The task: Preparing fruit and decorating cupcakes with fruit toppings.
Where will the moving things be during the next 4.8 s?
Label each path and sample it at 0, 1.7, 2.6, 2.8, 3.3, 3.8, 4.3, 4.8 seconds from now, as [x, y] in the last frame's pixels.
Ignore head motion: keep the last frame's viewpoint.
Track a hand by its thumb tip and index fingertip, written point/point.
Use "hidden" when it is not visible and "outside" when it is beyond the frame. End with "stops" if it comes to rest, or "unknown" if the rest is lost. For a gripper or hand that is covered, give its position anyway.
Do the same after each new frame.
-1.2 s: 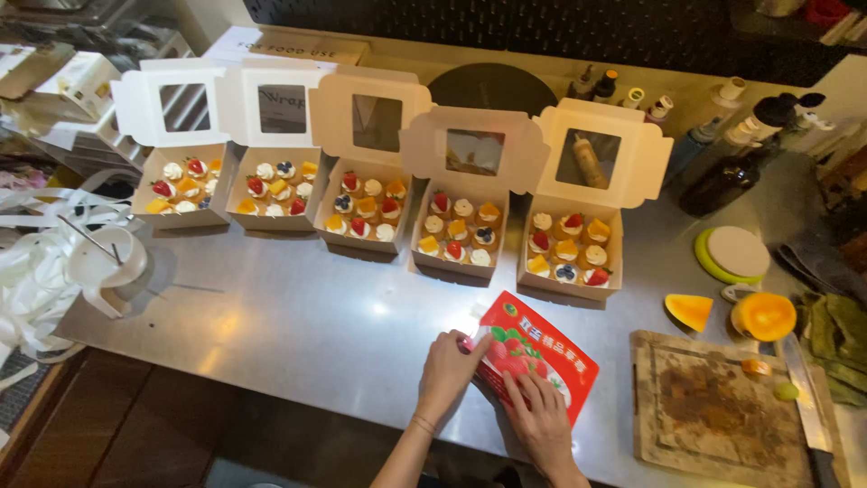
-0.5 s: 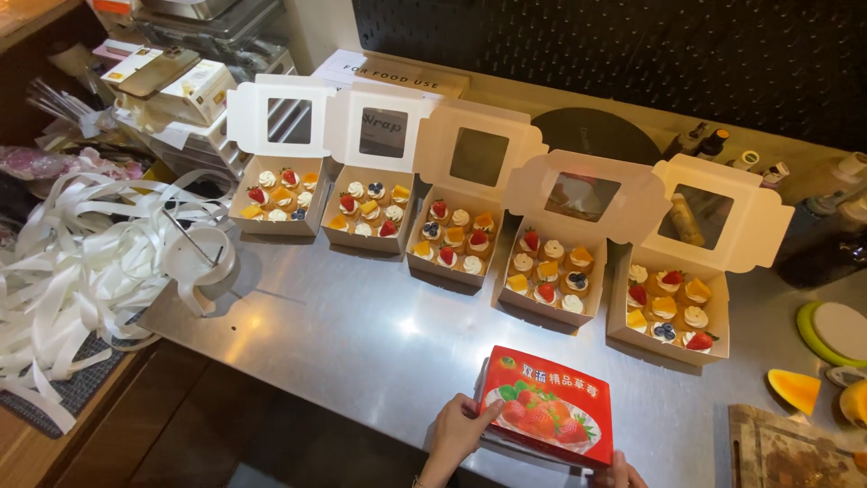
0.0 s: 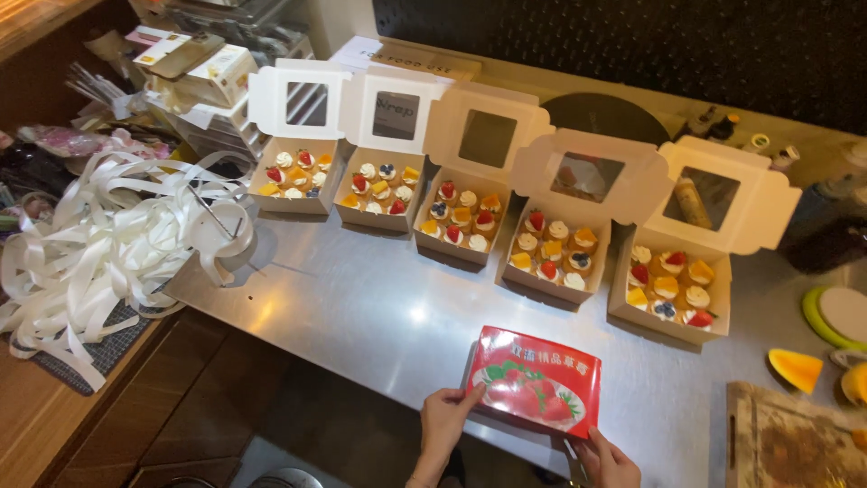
red strawberry box: [534, 381] outside hidden hidden hidden hidden hidden hidden
left hand: [484, 389]/[472, 402] outside outside outside outside outside outside outside
right hand: [597, 434]/[588, 439] outside outside outside outside outside outside outside

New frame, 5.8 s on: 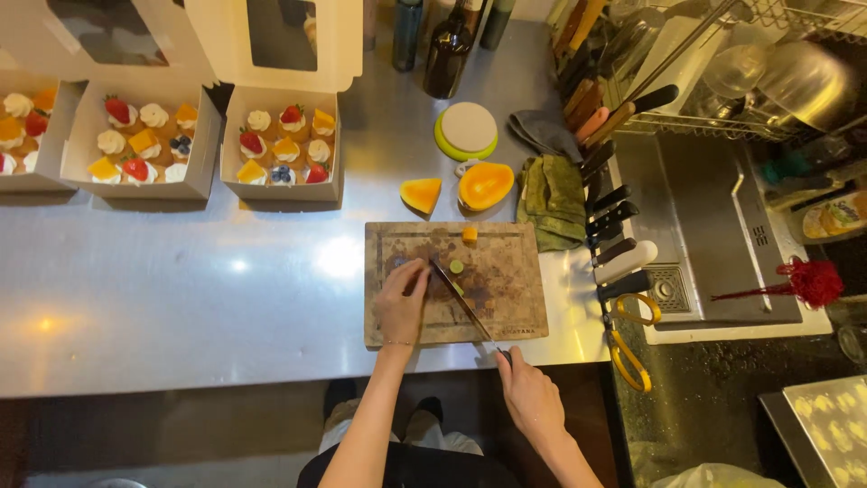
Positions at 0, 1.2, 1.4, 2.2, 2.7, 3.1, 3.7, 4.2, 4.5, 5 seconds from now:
black-handled kitchen knife: [467, 308] outside outside outside outside outside outside [518, 361] [502, 356] [491, 356]
clear plastic bag of limes: [711, 477] [711, 477] outside [676, 467] outside stops
small green lime: hidden hidden hidden hidden [741, 485] [715, 455] [671, 406] [480, 313] [475, 303] [483, 309]
left hand: [425, 272]/[420, 261] [573, 352]/[597, 301] outside [668, 453]/[682, 444] outside/[740, 477] outside/[742, 486] [676, 419]/[672, 396] [484, 324]/[481, 305] [479, 314]/[475, 298] [477, 317]/[479, 302]
right hand: [497, 358]/[514, 362] outside outside outside outside outside outside [513, 425]/[501, 418] [492, 417]/[483, 414] [485, 422]/[495, 424]

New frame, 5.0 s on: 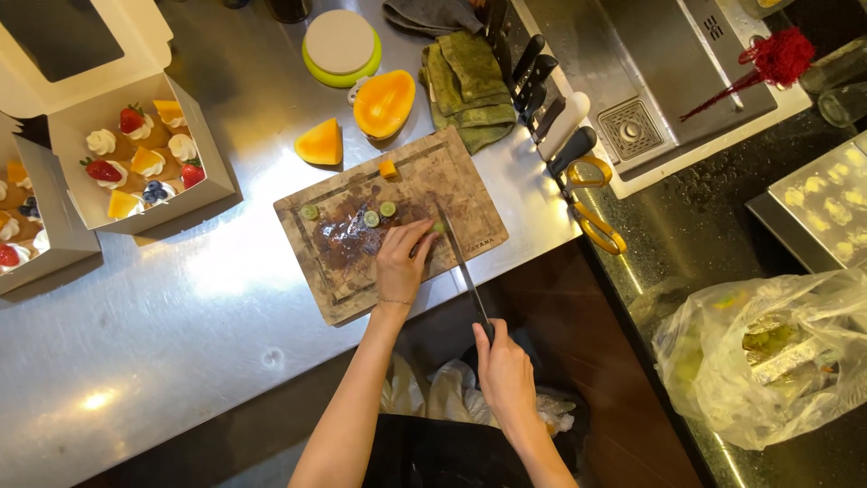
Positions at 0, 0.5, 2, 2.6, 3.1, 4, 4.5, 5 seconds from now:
black-handled kitchen knife: [463, 268] [461, 275] [554, 262] outside [848, 346] [825, 369] [824, 390] [848, 368]
clear plastic bag of limes: [765, 355] [765, 355] [765, 355] [765, 355] [677, 300] [667, 307] [674, 323] [756, 346]
left hand: [434, 237]/[430, 222] [429, 238]/[429, 224] [331, 214]/[323, 201] [590, 465]/[594, 447] [672, 279]/[681, 280] [674, 285]/[675, 283] [684, 314]/[681, 308] [735, 288]/[735, 262]
right hand: [477, 331]/[490, 329] [477, 335]/[494, 331] [553, 330]/[546, 325] outside [791, 381]/[753, 367] [780, 394]/[739, 379] [775, 413]/[741, 398] [763, 404]/[744, 389]

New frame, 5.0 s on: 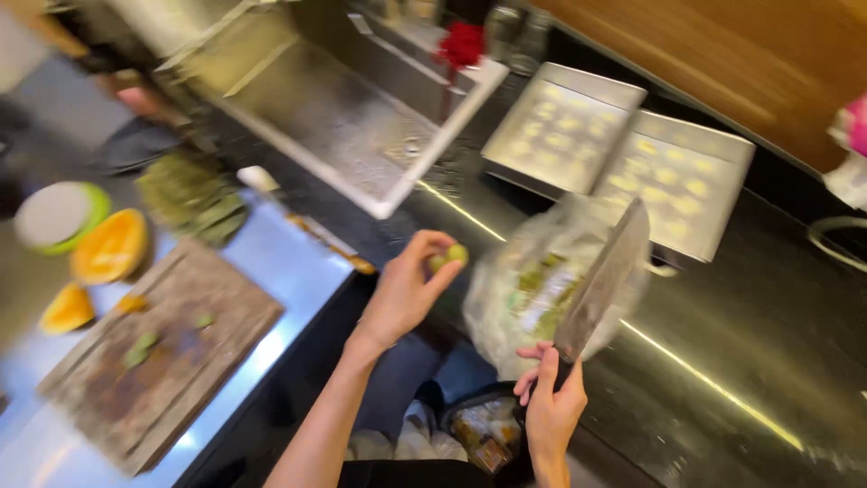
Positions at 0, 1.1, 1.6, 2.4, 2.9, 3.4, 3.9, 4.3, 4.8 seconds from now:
black-handled kitchen knife: [599, 287] [257, 360] [265, 354] [226, 350] [245, 357] [205, 394] [215, 383] [224, 389] [205, 386]
small green lime: [457, 253] [202, 339] [197, 338] [194, 341] [146, 360] [98, 379] stops
small green lime: [438, 262] hidden [186, 356] hidden hidden [62, 414] [118, 397] [147, 378] [148, 380]
left hand: [453, 271]/[446, 249] [203, 353]/[188, 342] [199, 350]/[185, 345] [194, 354]/[181, 345] [133, 374]/[116, 368] [81, 412]/[50, 412] [128, 404]/[108, 398] [155, 390]/[139, 383] [157, 392]/[139, 385]
right hand: [547, 355]/[538, 347] [282, 407]/[308, 398] [293, 403]/[321, 392] [259, 393]/[290, 387] [276, 392]/[302, 386] [237, 425]/[259, 409] [243, 426]/[269, 412] [253, 431]/[280, 416] [239, 423]/[267, 412]

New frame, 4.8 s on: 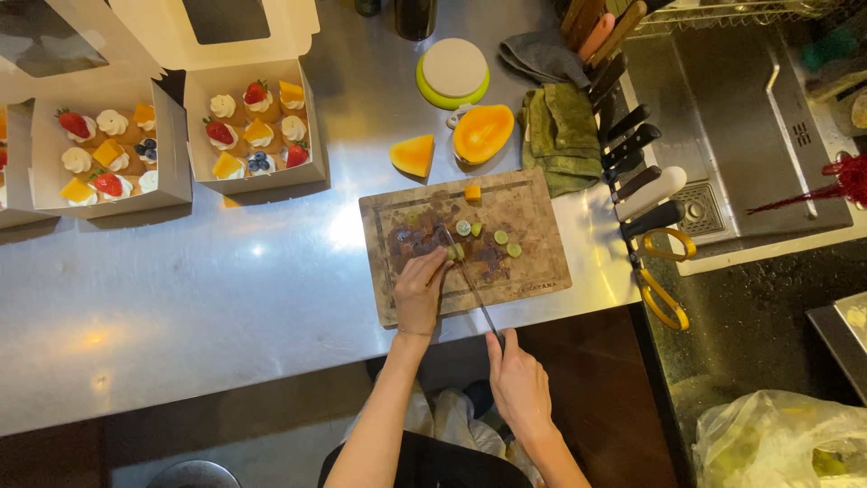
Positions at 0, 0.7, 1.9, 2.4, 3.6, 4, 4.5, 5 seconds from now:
black-handled kitchen knife: [473, 287] [468, 283] [461, 280] [485, 271] [496, 254] [488, 287] outside outside
clear plastic bag of limes: [779, 442] [779, 442] [779, 442] [779, 442] [779, 442] [779, 442] [779, 442] [715, 403]
left hand: [448, 266]/[444, 251] [444, 266]/[446, 248] [434, 254]/[431, 241] [419, 217]/[422, 203] [498, 262]/[498, 238] [479, 241]/[476, 224] [736, 393]/[762, 380] [733, 400]/[741, 387]
right hand: [490, 342]/[504, 348] [482, 335]/[499, 341] [477, 330]/[497, 336] [500, 321]/[529, 317] [496, 306]/[521, 302] [495, 332]/[522, 320] outside [839, 465]/[813, 469]

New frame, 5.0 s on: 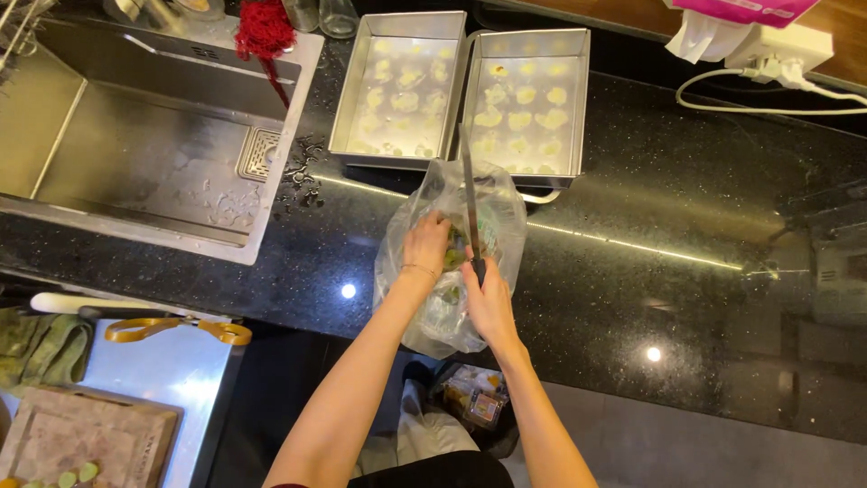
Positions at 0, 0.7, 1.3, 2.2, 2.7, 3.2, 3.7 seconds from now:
black-handled kitchen knife: [471, 210] [477, 211] outside outside outside stops
clear plastic bag of limes: [450, 258] [466, 273] stops
small green lime: hidden [430, 243] outside outside outside outside outside
left hand: [450, 244]/[443, 230] [446, 254]/[434, 234] outside outside outside outside outside
right hand: [460, 264]/[464, 278] [465, 264]/[467, 265] outside outside outside outside outside

